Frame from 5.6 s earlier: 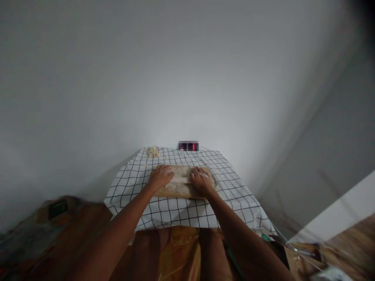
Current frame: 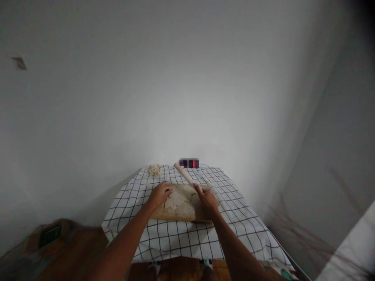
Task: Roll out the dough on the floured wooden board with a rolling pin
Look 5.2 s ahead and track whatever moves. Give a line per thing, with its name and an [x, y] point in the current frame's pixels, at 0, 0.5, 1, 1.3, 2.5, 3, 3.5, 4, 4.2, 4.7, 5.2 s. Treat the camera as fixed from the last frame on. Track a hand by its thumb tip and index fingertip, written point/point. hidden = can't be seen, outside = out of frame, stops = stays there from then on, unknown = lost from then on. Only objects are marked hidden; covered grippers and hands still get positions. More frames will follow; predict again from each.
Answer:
left hand: [171, 190]/[172, 192] [171, 189]/[172, 193] [167, 188]/[169, 187] [168, 188]/[172, 188] [163, 188]/[166, 188] [168, 192]/[168, 197] [164, 186]/[166, 188] unknown

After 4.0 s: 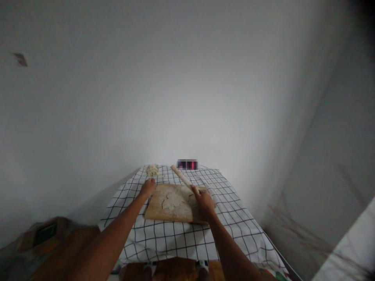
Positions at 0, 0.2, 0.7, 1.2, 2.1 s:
light wooden rolling pin: [186, 181] [186, 181] [186, 181] [185, 183] [185, 204]
right hand: [192, 185]/[194, 197] [192, 185]/[194, 198] [192, 185]/[194, 198] [192, 187]/[194, 198] [196, 203]/[198, 211]

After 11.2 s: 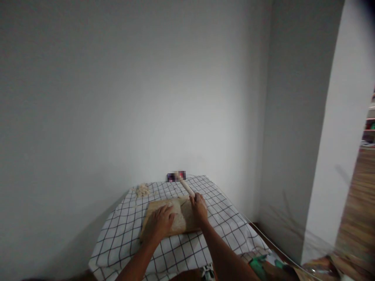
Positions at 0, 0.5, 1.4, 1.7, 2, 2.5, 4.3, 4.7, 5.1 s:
left hand: [172, 214]/[174, 207] [164, 221]/[170, 215] [161, 218]/[166, 212] [162, 219]/[165, 211] [162, 221]/[165, 211] [162, 221]/[165, 211] [161, 219]/[166, 211] [163, 219]/[167, 211] [158, 211]/[160, 205]

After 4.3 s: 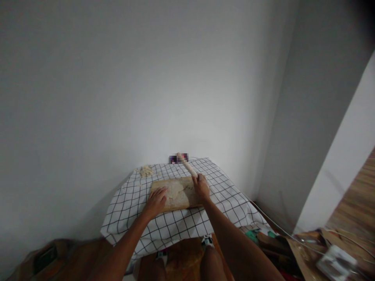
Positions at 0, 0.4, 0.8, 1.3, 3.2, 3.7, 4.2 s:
light wooden rolling pin: [190, 169] [190, 169] [188, 170] [178, 196] [178, 183] [179, 186] [180, 190]
left hand: [164, 197]/[169, 190] [165, 197]/[169, 190] [161, 190]/[162, 184] [165, 191]/[168, 183] [169, 177]/[169, 179] [170, 182]/[169, 182] unknown
right hand: [194, 176]/[195, 178] [194, 176]/[194, 178] [192, 177]/[193, 180] [187, 183]/[188, 184] [182, 170]/[185, 172] [186, 176]/[187, 177] [188, 183]/[187, 183]

